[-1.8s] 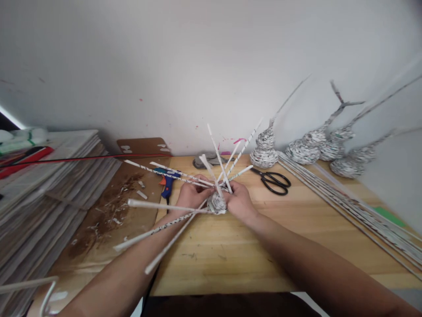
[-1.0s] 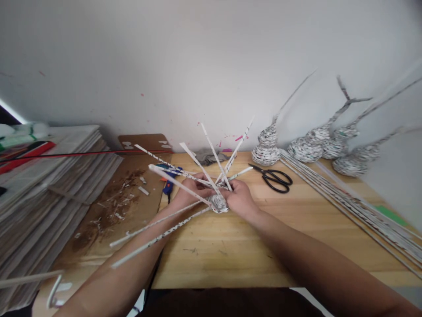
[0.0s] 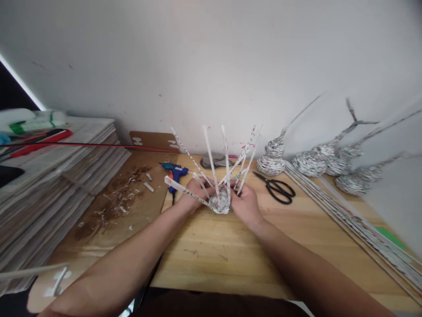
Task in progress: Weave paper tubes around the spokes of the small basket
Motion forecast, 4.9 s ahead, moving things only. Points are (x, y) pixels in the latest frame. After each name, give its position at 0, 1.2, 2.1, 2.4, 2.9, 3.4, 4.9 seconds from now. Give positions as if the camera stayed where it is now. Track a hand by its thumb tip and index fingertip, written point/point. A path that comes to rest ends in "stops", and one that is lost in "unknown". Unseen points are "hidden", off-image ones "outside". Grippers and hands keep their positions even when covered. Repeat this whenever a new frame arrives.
small woven paper basket with spokes: (220, 201) (218, 196) (218, 190) (217, 188) (223, 199) (222, 202) (221, 206)
left hand: (225, 190)/(219, 188) (219, 186)/(218, 183) (215, 180)/(215, 179) (212, 179)/(212, 177) (222, 184)/(221, 184) (224, 184)/(222, 185) (219, 196)/(222, 191)
right hand: (224, 186)/(224, 186) (223, 187)/(222, 184) (221, 191)/(226, 173) (222, 187)/(229, 180) (225, 184)/(222, 187) (225, 186)/(221, 190) (218, 191)/(219, 191)

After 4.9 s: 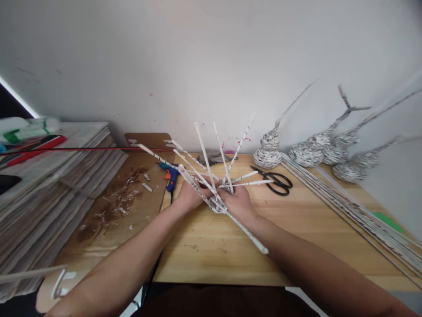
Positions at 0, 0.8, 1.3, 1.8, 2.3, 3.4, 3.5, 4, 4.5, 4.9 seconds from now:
right hand: (214, 187)/(216, 187) (218, 185)/(221, 181) (217, 185)/(219, 184) (217, 189)/(220, 184) (220, 185)/(220, 183) (224, 180)/(225, 182) (224, 181)/(224, 183) (219, 188)/(218, 189) (220, 188)/(219, 190) (221, 187)/(222, 190)

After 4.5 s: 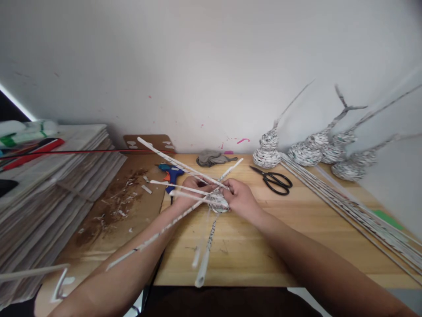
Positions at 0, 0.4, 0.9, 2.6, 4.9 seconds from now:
left hand: (218, 188)/(214, 186) (219, 189)/(215, 187) (220, 192)/(216, 190) (214, 179)/(212, 180) (219, 195)/(219, 195)

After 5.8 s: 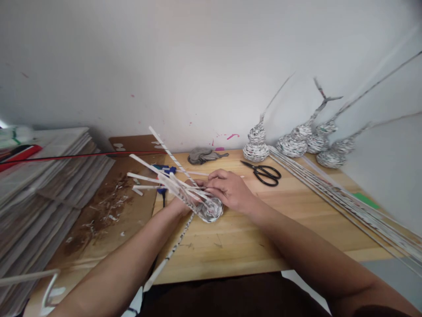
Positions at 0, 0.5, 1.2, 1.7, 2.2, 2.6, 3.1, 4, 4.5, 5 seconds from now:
small woven paper basket with spokes: (210, 207) (204, 189) (206, 196) (208, 197) (210, 197) (211, 196) (208, 200) stops
right hand: (207, 190)/(203, 190) (215, 171)/(217, 174) (213, 183)/(209, 182) (216, 183)/(213, 181) (216, 177)/(218, 179) (219, 168)/(221, 172) (214, 175)/(217, 177) (212, 189)/(214, 189) (217, 186)/(216, 186) (215, 185)/(216, 186)

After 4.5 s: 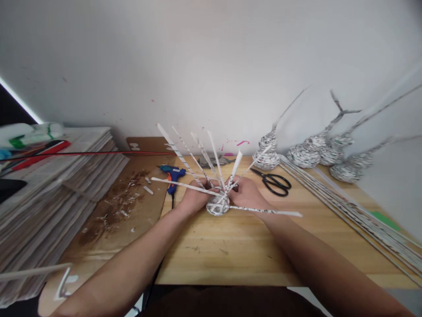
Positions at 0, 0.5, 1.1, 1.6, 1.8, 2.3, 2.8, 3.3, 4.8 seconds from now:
small woven paper basket with spokes: (218, 203) (215, 202) (217, 199) (220, 199) (220, 196) (219, 195) (217, 194) (217, 198) (220, 202)
left hand: (219, 191)/(220, 189) (217, 187)/(213, 191) (215, 189)/(218, 179) (214, 191)/(218, 181) (214, 192)/(218, 184) (214, 189)/(216, 184) (214, 189)/(215, 185) (212, 188)/(213, 187) (214, 184)/(213, 182)

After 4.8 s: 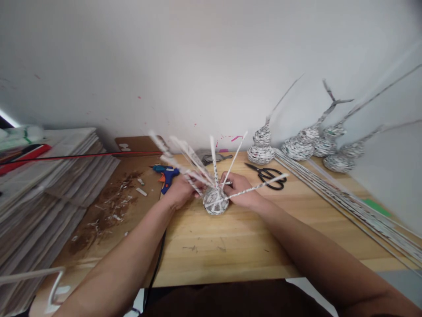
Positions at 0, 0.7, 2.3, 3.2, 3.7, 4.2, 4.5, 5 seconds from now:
small woven paper basket with spokes: (216, 200) (217, 202) (210, 204) (207, 210) (212, 201) (211, 195) (210, 198) (209, 202)
left hand: (209, 181)/(208, 180) (215, 199)/(220, 189) (209, 187)/(208, 189) (215, 194)/(213, 195) (216, 186)/(211, 187) (213, 182)/(207, 182) stops

